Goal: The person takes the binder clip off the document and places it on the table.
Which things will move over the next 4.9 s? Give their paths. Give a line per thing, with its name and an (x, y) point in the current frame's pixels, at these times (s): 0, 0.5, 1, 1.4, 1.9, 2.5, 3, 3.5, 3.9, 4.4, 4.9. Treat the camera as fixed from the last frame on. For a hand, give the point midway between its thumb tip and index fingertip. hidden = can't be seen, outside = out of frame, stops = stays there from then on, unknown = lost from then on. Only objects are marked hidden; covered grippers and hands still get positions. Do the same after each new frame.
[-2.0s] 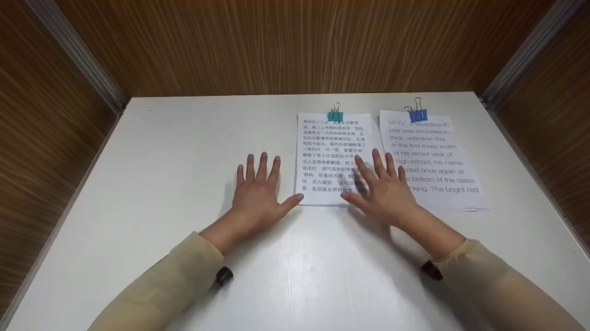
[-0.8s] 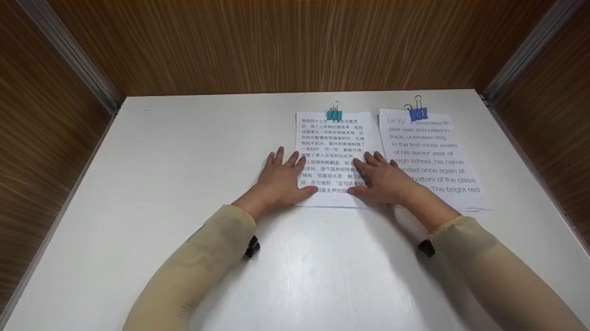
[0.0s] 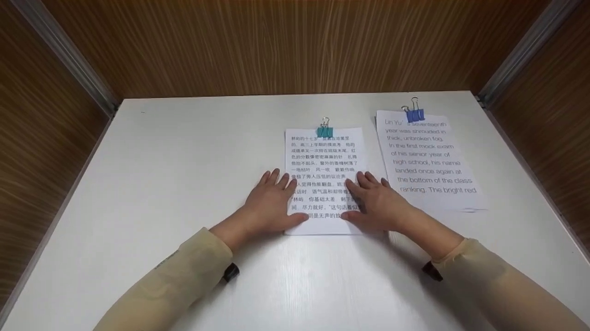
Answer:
Chinese text document: (329, 177) (323, 193) (320, 204) (321, 203) (322, 203) (322, 203) (322, 203) (321, 203) (322, 203) (322, 204) (319, 218)
teal binder clip: (325, 131) (319, 143) (315, 152) (316, 151) (316, 151) (316, 151) (316, 151) (316, 151) (316, 151) (317, 146) (311, 152)
left hand: (306, 195) (302, 212) (299, 225) stops
right hand: (349, 195) (347, 211) unknown

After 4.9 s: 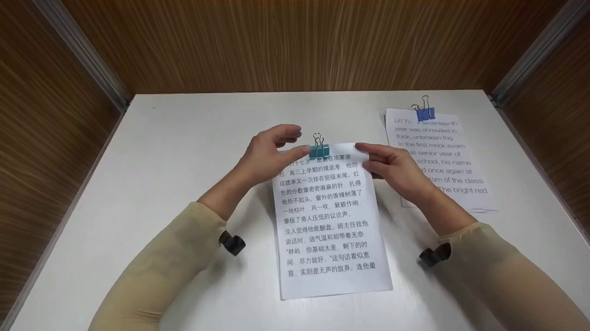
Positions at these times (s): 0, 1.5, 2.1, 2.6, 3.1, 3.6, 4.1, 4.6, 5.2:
Chinese text document: (325, 217) (321, 227) (320, 231) (331, 224) (330, 224) (330, 223) (330, 224) (333, 221) (332, 204)
teal binder clip: (319, 151) (314, 157) (291, 142) (211, 153) (174, 164) (169, 167) stops
left hand: (311, 138) (322, 137) (291, 124) (210, 137) (172, 148) (166, 151) (165, 151) (163, 139) (257, 155)

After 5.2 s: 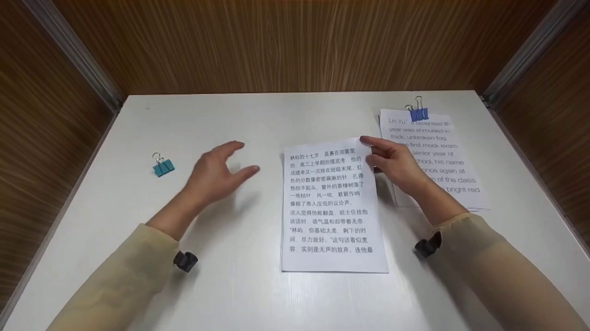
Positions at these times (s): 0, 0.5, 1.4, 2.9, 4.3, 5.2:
Chinese text document: (329, 202) (331, 199) (331, 201) (304, 186) hidden (251, 185)
left hand: (255, 154) (298, 190) (311, 211) (284, 198) unknown
right hand: (368, 146) (369, 142) (361, 214) (333, 196) unknown

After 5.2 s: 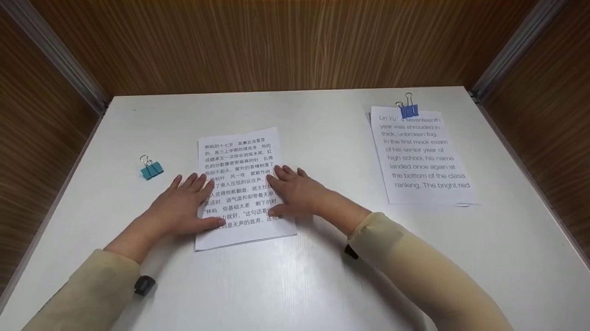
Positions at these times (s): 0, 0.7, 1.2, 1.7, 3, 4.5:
English text document: (421, 155) (421, 155) (421, 155) (421, 155) (412, 156) (363, 174)
blue binder clip: (409, 110) (409, 110) (409, 110) (409, 110) (403, 112) (352, 125)
right hand: (273, 192) (333, 179) (400, 171) (423, 173) (413, 178) (366, 197)

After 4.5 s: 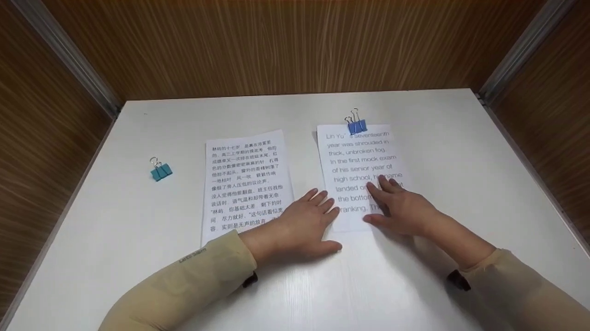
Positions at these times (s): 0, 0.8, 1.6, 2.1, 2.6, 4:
English text document: (367, 176) (351, 188) stops
blue binder clip: (357, 127) (343, 137) stops
left hand: (344, 224) (325, 238) (321, 241) unknown
right hand: (371, 198) (355, 214) (379, 158) (379, 131) (374, 137) (372, 140)

